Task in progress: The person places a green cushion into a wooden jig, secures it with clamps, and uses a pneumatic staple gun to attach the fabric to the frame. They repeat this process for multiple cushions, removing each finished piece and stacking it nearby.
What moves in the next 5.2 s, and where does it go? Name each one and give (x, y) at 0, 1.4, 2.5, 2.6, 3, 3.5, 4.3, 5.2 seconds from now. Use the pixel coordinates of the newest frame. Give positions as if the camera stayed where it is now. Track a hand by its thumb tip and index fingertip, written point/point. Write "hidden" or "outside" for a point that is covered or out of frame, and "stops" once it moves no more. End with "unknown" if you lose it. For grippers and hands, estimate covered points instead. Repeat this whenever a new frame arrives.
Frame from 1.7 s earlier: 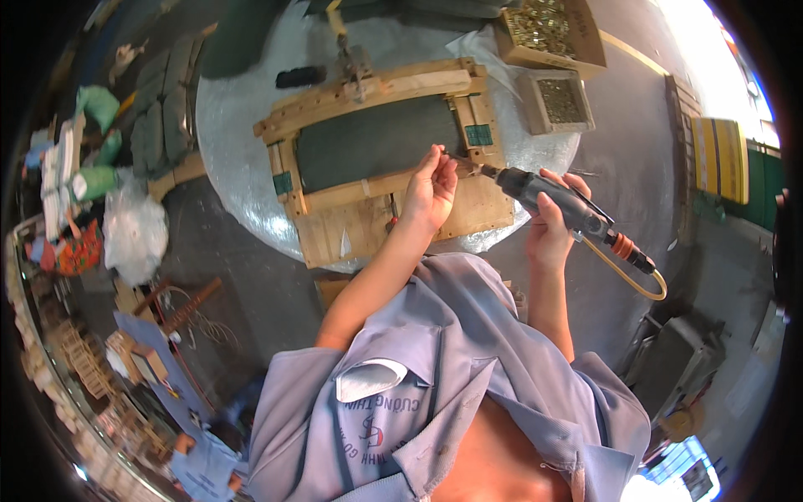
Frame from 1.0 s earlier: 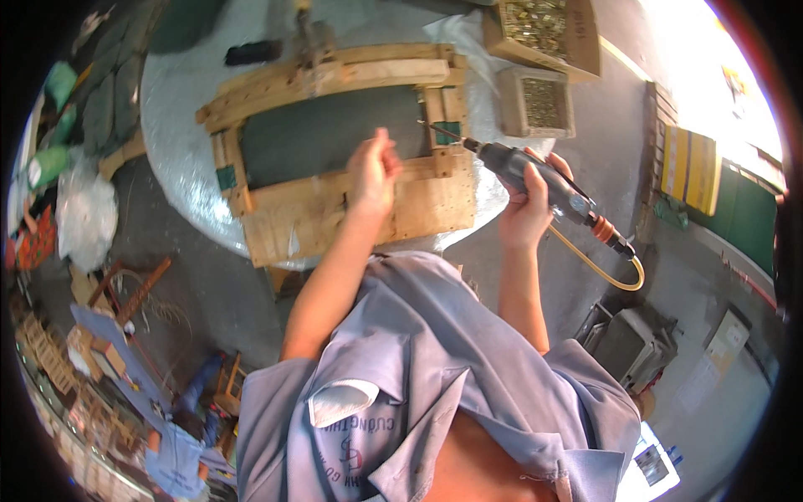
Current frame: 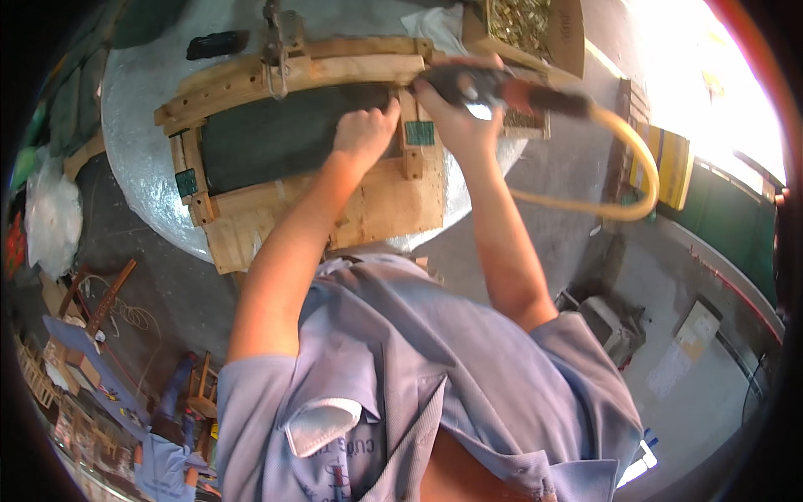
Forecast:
pneumatic screwdriver: (483, 88) (499, 337) (506, 304) (507, 300) (516, 265) (516, 153) (502, 133) (483, 63)
handful of small screws: hidden (355, 238) hidden hidden hidden hidden hidden (311, 148)
left hand: (377, 121)/(391, 100) (350, 210)/(376, 199) (356, 227)/(363, 226) (354, 231)/(359, 232) (347, 176)/(350, 187) (377, 117)/(387, 100) (376, 122)/(391, 101) (307, 105)/(326, 102)
right hand: (418, 84)/(451, 60) (475, 332)/(517, 306) (492, 302)/(525, 270) (493, 297)/(523, 267) (503, 260)/(530, 233) (468, 130)/(511, 114) (450, 113)/(490, 95) (430, 69)/(455, 42)

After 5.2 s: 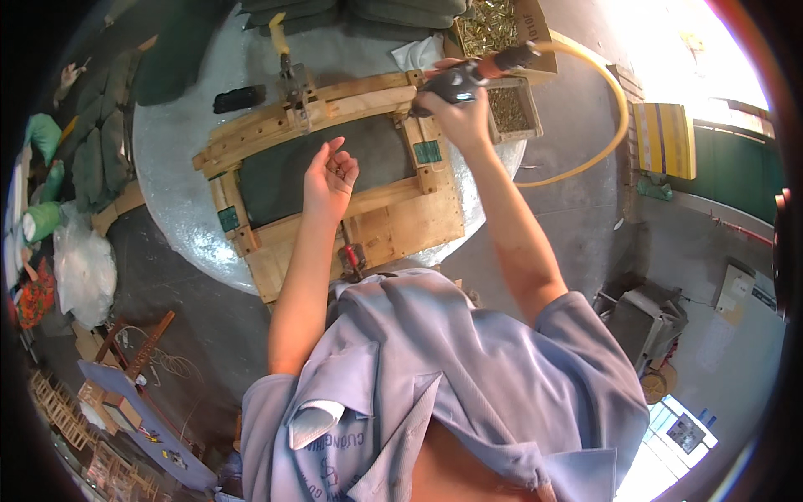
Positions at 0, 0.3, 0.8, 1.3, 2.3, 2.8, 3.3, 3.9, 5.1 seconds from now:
pneumatic screwdriver: (462, 82) (510, 219) (460, 286) (406, 332) (350, 372) (342, 332) (263, 206) (248, 185) (255, 258)
handful of small screws: (336, 179) (329, 234) (326, 270) hidden hidden hidden hidden hidden (229, 259)
left hand: (327, 143)/(342, 138) (297, 212)/(329, 192) (295, 246)/(326, 225) (293, 283)/(302, 281) (268, 289)/(266, 289) (268, 260)/(281, 260) (261, 199)/(262, 173) (261, 201)/(258, 176) (218, 240)/(223, 221)
right hand: (421, 96)/(436, 69) (483, 220)/(517, 177) (435, 292)/(459, 244) (386, 335)/(418, 291) (328, 366)/(370, 343) (317, 321)/(357, 296) (234, 203)/(246, 171) (226, 187)/(235, 159) (233, 264)/(252, 211)

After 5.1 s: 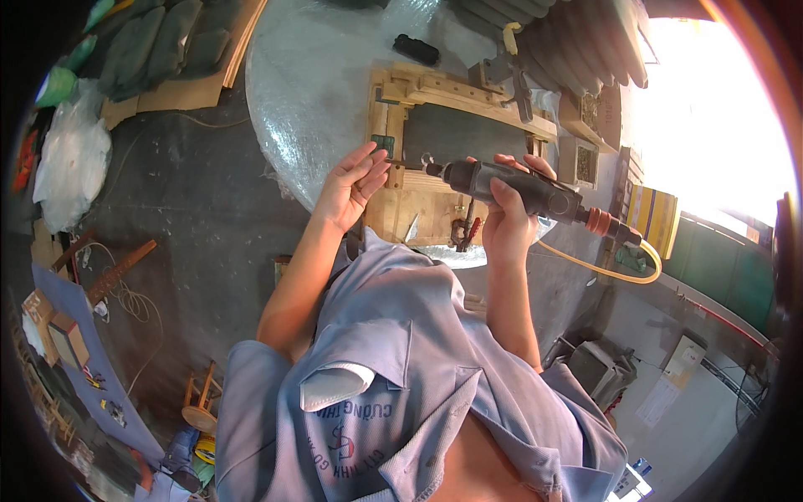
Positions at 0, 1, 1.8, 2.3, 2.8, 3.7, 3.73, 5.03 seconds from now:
pneumatic screwdriver: (521, 191) (512, 210) (513, 202) (511, 192) (508, 180) (494, 129) (492, 128) (537, 268)
handful of small screws: (363, 186) (378, 186) (382, 182) (383, 180) (382, 178) hidden hidden hidden
left hand: (365, 160)/(372, 146) (376, 155)/(381, 148) (379, 151)/(381, 144) (375, 147)/(377, 141) (375, 147)/(380, 139) (399, 148)/(399, 154) (399, 147)/(399, 153) (430, 215)/(437, 209)
right hand: (495, 185)/(527, 156) (485, 199)/(521, 173) (487, 192)/(523, 168) (489, 186)/(525, 166) (484, 176)/(519, 159) (456, 125)/(488, 112) (454, 124)/(485, 110) (543, 268)/(535, 259)

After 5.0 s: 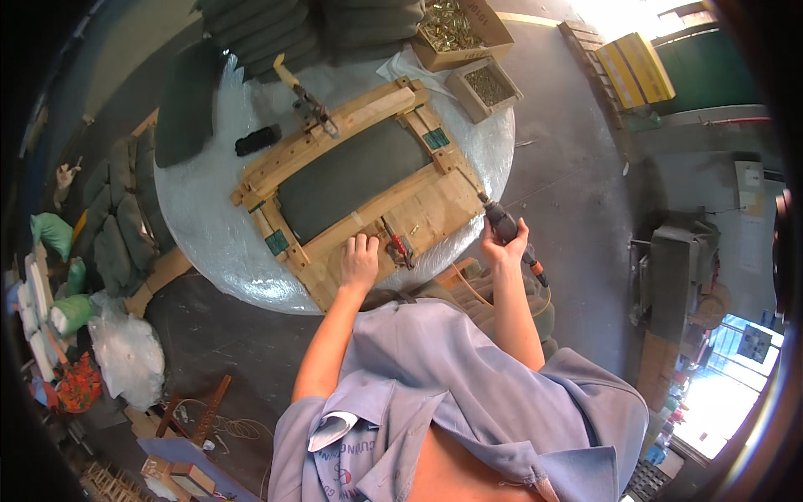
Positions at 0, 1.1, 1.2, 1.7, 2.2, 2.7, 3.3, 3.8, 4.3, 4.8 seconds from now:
pneumatic screwdriver: (504, 227) (472, 150) stops
green cushion: (353, 179) (353, 179) (353, 179) (353, 179) (353, 179) (350, 174) (374, 162) (414, 167) outside outside
wooden pressing bar: (326, 138) (326, 138) (326, 138) (349, 169) (219, 223) (231, 231) (222, 226) (226, 231) stops
yellow-handled toggle clamp: (307, 103) (315, 74) (304, 86) stops
hinged wooden jig: (373, 212) (373, 212) (373, 212) (373, 212) (362, 219) (361, 192) stops
left hand: (372, 250)/(373, 242) (152, 26)/(188, 22) (153, 71)/(177, 71) (343, 198)/(324, 174) (249, 258)/(225, 263) (253, 248)/(234, 260) (230, 252)/(222, 255) (295, 135)/(358, 122) outside (340, 198)/(335, 194)
right hand: (521, 218)/(507, 214) (440, 177)/(433, 177) (408, 199)/(400, 199) (389, 269)/(394, 268) (368, 229)/(365, 213) (387, 175)/(401, 187) (399, 145)/(413, 144) (507, 210)/(518, 190) (516, 33)/(512, 20) outside

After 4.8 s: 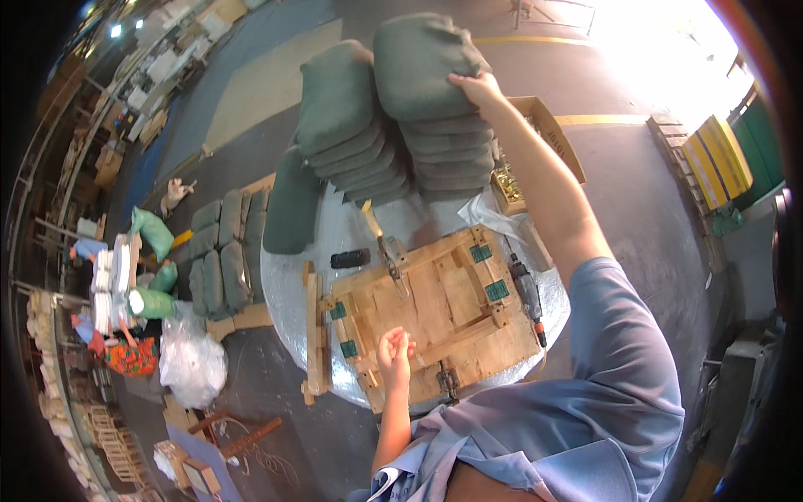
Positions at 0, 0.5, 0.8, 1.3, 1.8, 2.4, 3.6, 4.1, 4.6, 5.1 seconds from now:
green cushion: (292, 203) (292, 203) (292, 203) (303, 199) (268, 203) (397, 357) (466, 366) (463, 357) (428, 308) (420, 301)
hinged wooden jig: (433, 320) (433, 320) (433, 320) (433, 320) (433, 320) (433, 320) (433, 320) (407, 296) (432, 358) (437, 350)
left hand: (402, 334)/(400, 328) (389, 373)/(390, 371) (326, 326)/(329, 325) (283, 243)/(293, 248) (272, 238)/(268, 228) (296, 390)/(307, 375) (442, 363)/(439, 344) (365, 350)/(364, 340) (366, 352)/(359, 344) (500, 303)/(493, 283)
right hand: (451, 77)/(467, 77) (476, 105)/(497, 85) (505, 308)/(509, 292) (508, 436)/(512, 425) (520, 409)/(520, 393) (557, 307)/(512, 274) (570, 389)/(559, 371) (545, 382)/(531, 376) (498, 288)/(489, 288) (496, 269)/(483, 273)

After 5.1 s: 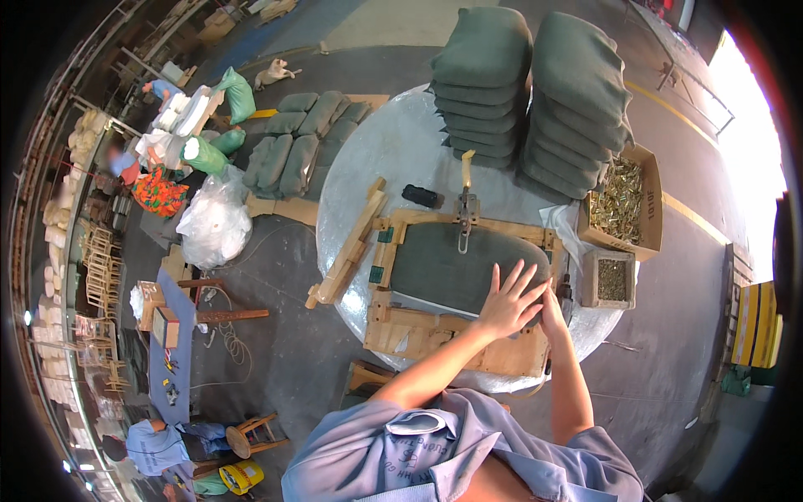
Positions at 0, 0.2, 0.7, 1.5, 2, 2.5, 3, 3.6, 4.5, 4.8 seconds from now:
left hand: (536, 310)/(540, 289) (550, 288)/(548, 273) (525, 318)/(531, 299) (542, 313)/(539, 305) (534, 282)/(539, 262) (499, 281)/(504, 253) (505, 282)/(510, 255) (414, 219)/(409, 207) (441, 279)/(442, 272) (442, 328)/(443, 311)
right hand: (546, 280)/(532, 278) (547, 284)/(540, 280) (548, 280)/(556, 264) (535, 273)/(549, 254) (541, 274)/(547, 280) (541, 281)/(551, 295) (538, 283)/(549, 293) (508, 230)/(514, 220) (482, 349)/(495, 344) (440, 386)/(453, 385)

